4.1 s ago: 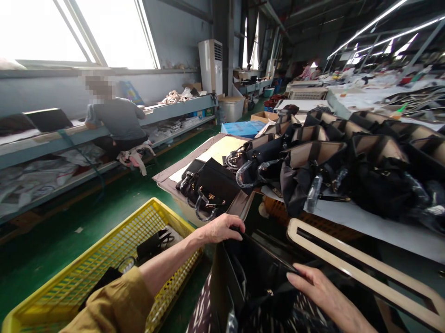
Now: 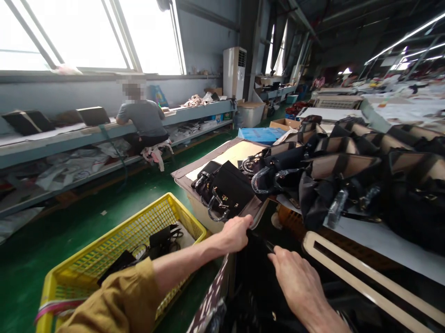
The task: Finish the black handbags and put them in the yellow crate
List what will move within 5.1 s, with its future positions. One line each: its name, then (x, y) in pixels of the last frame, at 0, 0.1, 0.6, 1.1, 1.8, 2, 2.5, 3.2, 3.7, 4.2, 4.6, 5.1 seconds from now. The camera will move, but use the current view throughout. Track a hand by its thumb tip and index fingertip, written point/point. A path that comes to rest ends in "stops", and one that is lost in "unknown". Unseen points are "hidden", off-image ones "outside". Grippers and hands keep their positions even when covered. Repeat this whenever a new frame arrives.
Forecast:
black handbag: (256, 282) (257, 285) (259, 285) (260, 285) (262, 285) (263, 286) (260, 290) (257, 292) (255, 283) (257, 260) (248, 263) (247, 280)
left hand: (241, 236)/(252, 228) (244, 243)/(258, 230) (253, 242)/(260, 243) (254, 245)/(256, 251) (254, 239)/(254, 240) (256, 239)/(263, 235) (254, 242)/(262, 245) (257, 245)/(264, 249) (256, 235)/(256, 233) (236, 260)/(236, 239) (217, 243)/(221, 238) (225, 247)/(231, 243)
right hand: (274, 255)/(275, 264) (277, 258)/(277, 268) (278, 258)/(279, 269) (279, 255)/(280, 267) (278, 257)/(280, 270) (279, 257)/(283, 271) (279, 259)/(278, 266) (267, 251)/(266, 253) (261, 242)/(260, 251) (273, 226)/(280, 237) (280, 244)/(291, 258) (278, 265)/(292, 280)

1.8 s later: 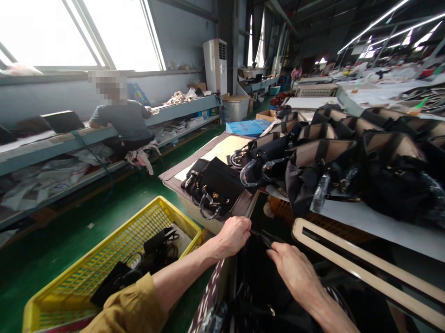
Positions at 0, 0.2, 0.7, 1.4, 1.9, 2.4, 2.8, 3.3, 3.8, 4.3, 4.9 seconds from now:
black handbag: (257, 280) (258, 281) (255, 285) (252, 288) (249, 280) (250, 256) (241, 261) (242, 279) (251, 284) (256, 284) (256, 282)
left hand: (247, 234)/(247, 236) (248, 234)/(255, 229) (247, 238)/(255, 240) (250, 240)/(257, 243) (247, 231)/(248, 228) (229, 260)/(229, 237) (209, 245)/(213, 239) (217, 248)/(223, 243) (248, 254)/(253, 252) (254, 255)/(258, 259) (252, 251)/(255, 254)
right hand: (271, 250)/(274, 262) (272, 249)/(276, 263) (272, 252)/(271, 258) (260, 245)/(260, 247) (253, 237)/(253, 246) (264, 219)/(271, 230) (271, 238)/(282, 250) (270, 259)/(285, 271) (271, 257)/(286, 272) (270, 257)/(282, 271) (271, 256)/(286, 269)

